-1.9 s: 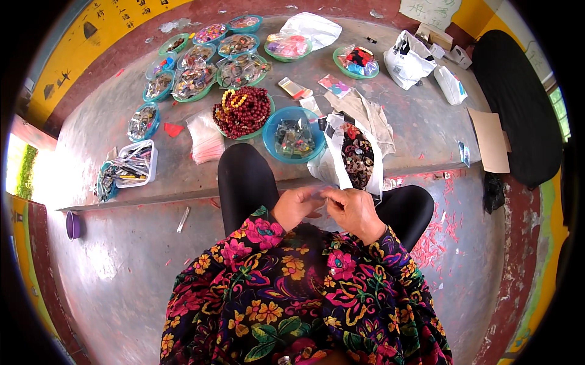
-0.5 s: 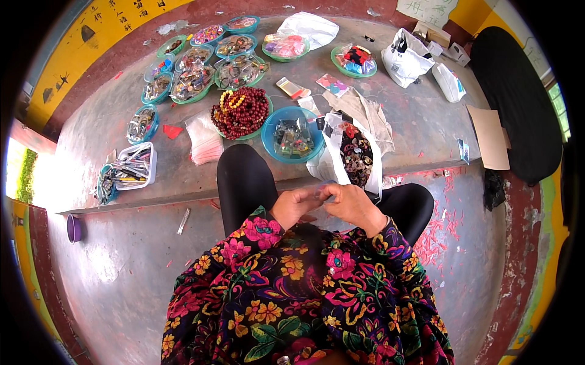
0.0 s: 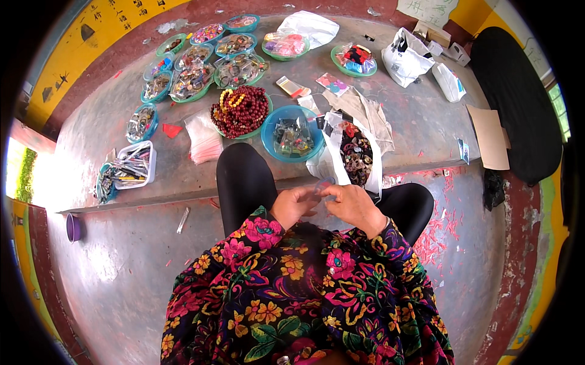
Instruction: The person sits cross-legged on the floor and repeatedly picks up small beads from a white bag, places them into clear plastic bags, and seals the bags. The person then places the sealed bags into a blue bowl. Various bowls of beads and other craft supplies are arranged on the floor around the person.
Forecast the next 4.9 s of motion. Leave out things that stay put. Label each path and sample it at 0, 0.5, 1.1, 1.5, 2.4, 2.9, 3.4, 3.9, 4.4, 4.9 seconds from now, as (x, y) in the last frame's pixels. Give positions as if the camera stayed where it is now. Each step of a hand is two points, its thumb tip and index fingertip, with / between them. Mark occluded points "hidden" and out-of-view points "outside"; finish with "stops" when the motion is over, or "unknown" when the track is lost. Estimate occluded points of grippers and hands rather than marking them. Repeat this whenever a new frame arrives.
small clear plastic bag with dark trinket: (320, 193) (322, 198) (321, 200) (322, 205) (316, 192) (320, 195) (321, 197) (315, 195) (312, 192) (310, 190)
left hand: (315, 203)/(319, 191) (317, 206)/(324, 194) (315, 201)/(325, 187) (316, 208)/(326, 193) (310, 194)/(318, 187) (312, 197)/(322, 188) (318, 200)/(327, 194) (310, 193)/(319, 189) (305, 188)/(315, 187) (304, 186)/(314, 184)
right hand: (330, 202)/(324, 193) (326, 211)/(325, 206) (329, 211)/(320, 208) (330, 218)/(320, 217) (325, 191)/(321, 186) (326, 193)/(325, 190) (326, 198)/(326, 196) (321, 195)/(321, 194) (319, 196)/(318, 190) (318, 196)/(317, 189)

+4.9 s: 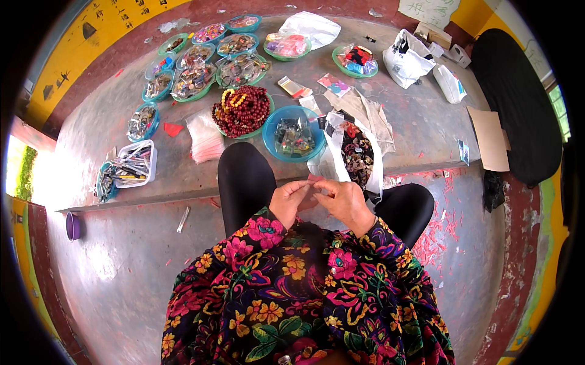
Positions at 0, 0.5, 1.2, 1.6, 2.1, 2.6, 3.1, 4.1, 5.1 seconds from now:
small clear plastic bag with dark trinket: (312, 190) (311, 188) (313, 186) (313, 190) (323, 186) (327, 180) (329, 181) (327, 184) (329, 190)
thin red peel-off strip: hidden hidden (315, 174) (316, 176) (327, 172) (331, 166) (331, 172) (330, 172) (332, 176)
left hand: (306, 186)/(315, 184) (305, 184)/(314, 185) (303, 182)/(314, 181) (308, 183)/(315, 181) (317, 178)/(325, 175) (325, 171)/(333, 173) (325, 179)/(331, 178) (320, 178)/(327, 179) (320, 178)/(328, 177)
right hand: (319, 196)/(318, 189) (316, 193)/(321, 191) (318, 186)/(321, 187) (319, 187)/(322, 186) (331, 180)/(331, 178) (335, 180)/(342, 168) (335, 185)/(338, 176) (332, 181)/(336, 179) (339, 183)/(343, 186)

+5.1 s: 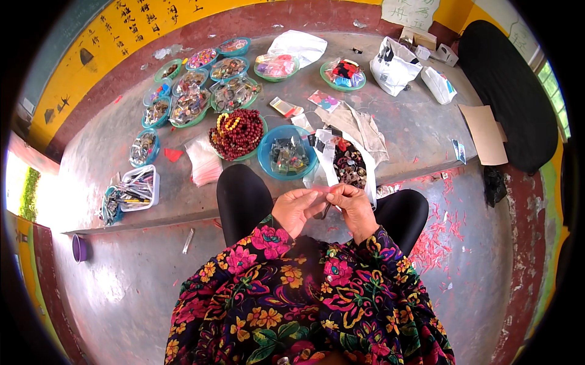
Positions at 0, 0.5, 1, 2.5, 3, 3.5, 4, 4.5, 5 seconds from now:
thin red peel-off strip: (323, 190) (322, 188) hidden hidden hidden (353, 194) hidden hidden hidden
left hand: (311, 193)/(319, 191) (309, 191)/(317, 189) (317, 199)/(322, 196) (315, 208)/(321, 202) (315, 205)/(322, 202) (314, 200)/(322, 199) (307, 197)/(315, 197) stops
right hand: (329, 195)/(334, 198) (339, 187)/(338, 184) (327, 197)/(325, 194) (326, 204)/(328, 204) (329, 199)/(330, 197) (363, 189)/(361, 188) (446, 230)/(445, 231) (408, 187)/(412, 178) (328, 200)/(327, 199)

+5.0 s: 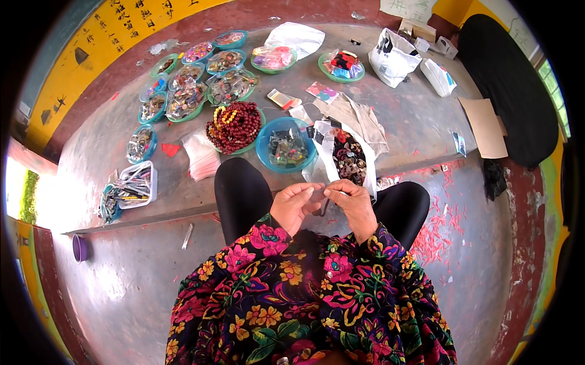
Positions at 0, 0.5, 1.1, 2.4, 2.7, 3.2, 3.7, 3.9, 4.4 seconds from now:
small clear plastic bag with dark trinket: (320, 202) (321, 207) (323, 212) (317, 201) (321, 205) (320, 207) (321, 205) (316, 200) (331, 194)
left hand: (309, 189)/(318, 185) (315, 195)/(320, 194) (313, 195)/(321, 197) (308, 189)/(314, 190) stops
right hand: (327, 193)/(327, 192) (328, 197)/(325, 196) (329, 199)/(325, 192) (338, 194)/(330, 186) (325, 196)/(326, 195) (330, 196)/(328, 199) (332, 193)/(329, 196) (329, 193)/(327, 193) (348, 181)/(345, 182)

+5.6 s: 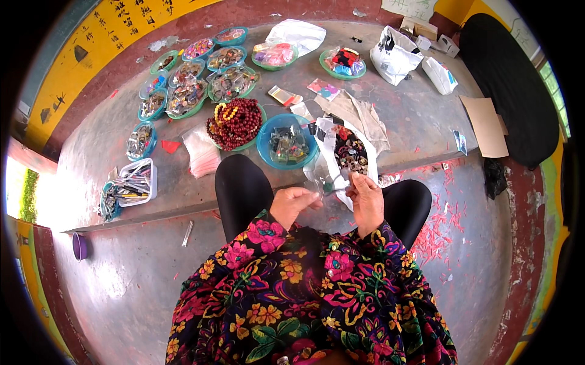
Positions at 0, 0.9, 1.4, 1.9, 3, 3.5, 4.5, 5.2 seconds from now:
small clear plastic bag with dark trinket: (333, 185) (327, 181) (331, 194) (331, 194) (294, 150) (284, 149) hidden hidden
bundle of clear bags with red ends: hidden hidden hidden hidden hidden hidden (230, 178) (230, 192)
left hand: (314, 194)/(317, 200) (306, 184)/(312, 187) (313, 190)/(317, 196) (309, 189)/(316, 197) (288, 149)/(291, 153) (276, 158)/(283, 163) (224, 187)/(216, 189) (235, 194)/(229, 191)
right hand: (356, 174)/(352, 177) (350, 183)/(347, 189) (347, 183)/(344, 186) (348, 182)/(345, 189) (352, 188)/(345, 193) (347, 193)/(340, 198) (339, 202)/(336, 210) (338, 203)/(334, 211)

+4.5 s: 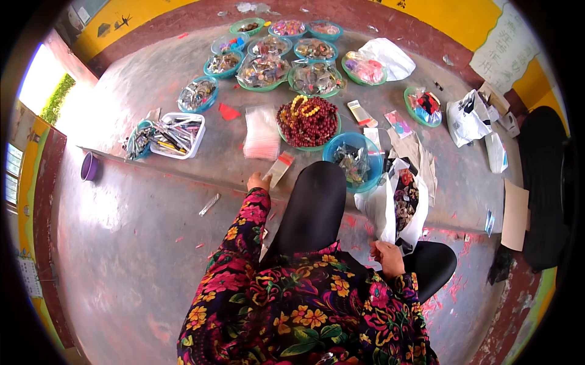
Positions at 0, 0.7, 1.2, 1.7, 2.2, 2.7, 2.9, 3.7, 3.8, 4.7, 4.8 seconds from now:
bundle of clear bags with red ends: (278, 170) (273, 183) (352, 205) (367, 229) (354, 204) (368, 241) (363, 244) (365, 239) stops
left hand: (269, 177)/(260, 175) (278, 188)/(272, 182) (347, 227)/(347, 211) (367, 236)/(373, 227) (357, 208)/(361, 195) (358, 225)/(370, 226) (366, 242)/(374, 236) (366, 238)/(373, 236) stops
right hand: (379, 242)/(372, 247) (377, 242)/(370, 247) (374, 221)/(366, 218) (380, 225)/(375, 222) (371, 230)/(365, 236) (396, 225)/(395, 222) (386, 229)/(390, 222) (391, 231)/(397, 230) (390, 233)/(397, 233) (385, 235)/(390, 229) (385, 235)/(390, 230)

